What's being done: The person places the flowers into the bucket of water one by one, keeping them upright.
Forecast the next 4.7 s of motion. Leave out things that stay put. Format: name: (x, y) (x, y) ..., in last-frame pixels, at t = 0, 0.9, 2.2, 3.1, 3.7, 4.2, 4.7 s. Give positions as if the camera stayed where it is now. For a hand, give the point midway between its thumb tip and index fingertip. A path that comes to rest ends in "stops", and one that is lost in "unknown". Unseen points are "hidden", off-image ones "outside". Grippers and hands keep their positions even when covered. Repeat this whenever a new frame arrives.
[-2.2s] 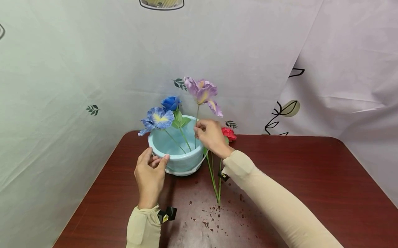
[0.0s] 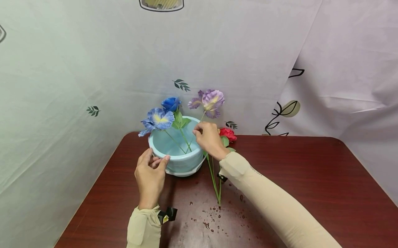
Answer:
right hand: (190, 132) (197, 124) (219, 124) (222, 142) (221, 150) (220, 153) (221, 155)

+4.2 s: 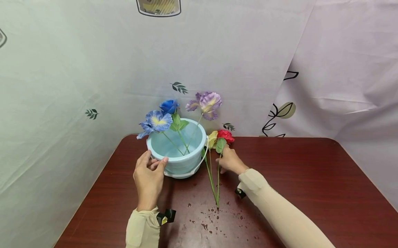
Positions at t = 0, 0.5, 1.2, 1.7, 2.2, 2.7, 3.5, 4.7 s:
red rose: (225, 137) (225, 137) (225, 137) (225, 137) (225, 138) (227, 137) (229, 136) (236, 129)
right hand: (218, 154) (218, 156) (218, 155) (217, 156) (219, 157) (219, 158) (219, 163) (221, 157)

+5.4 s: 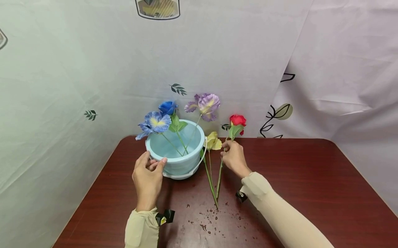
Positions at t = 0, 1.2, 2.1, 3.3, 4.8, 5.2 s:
red rose: (237, 123) (240, 107) (241, 95) (247, 89) (224, 85) (217, 93)
right hand: (220, 151) (216, 138) (213, 129) (209, 119) (198, 125) (194, 130)

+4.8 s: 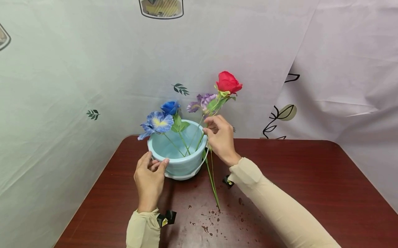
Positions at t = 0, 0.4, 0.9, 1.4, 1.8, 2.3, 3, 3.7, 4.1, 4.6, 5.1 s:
red rose: (227, 85) (219, 93) (214, 96) (210, 99) (208, 101) (207, 103) (208, 103) (213, 106) (219, 110) (220, 110) (224, 114)
right hand: (200, 126) (197, 131) (195, 134) (193, 137) (192, 139) (192, 141) (190, 140) (190, 141) (194, 137) (200, 133) (209, 130)

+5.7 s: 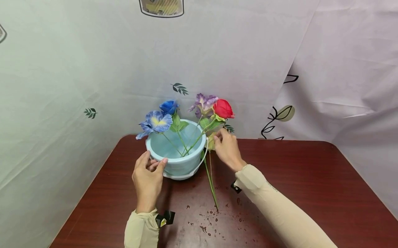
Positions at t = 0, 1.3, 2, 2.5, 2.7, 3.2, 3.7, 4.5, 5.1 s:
right hand: (212, 137) (210, 154) (209, 157) (208, 160) (208, 161) (209, 161) (209, 162) (213, 162) (216, 162)

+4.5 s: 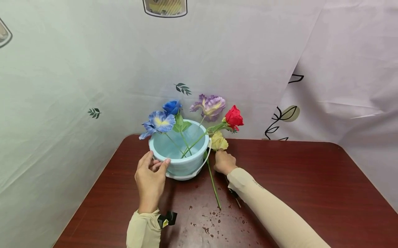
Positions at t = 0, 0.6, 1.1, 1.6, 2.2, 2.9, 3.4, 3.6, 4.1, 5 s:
yellow iris flower: (218, 142) (217, 144) (219, 143) (223, 139) (235, 133) (249, 127) (255, 122) (257, 119) (264, 114) (267, 101)
right hand: (216, 163) (219, 163) (221, 167) (226, 164) (230, 157) (236, 151) (242, 147) (244, 144) (248, 139) (246, 127)

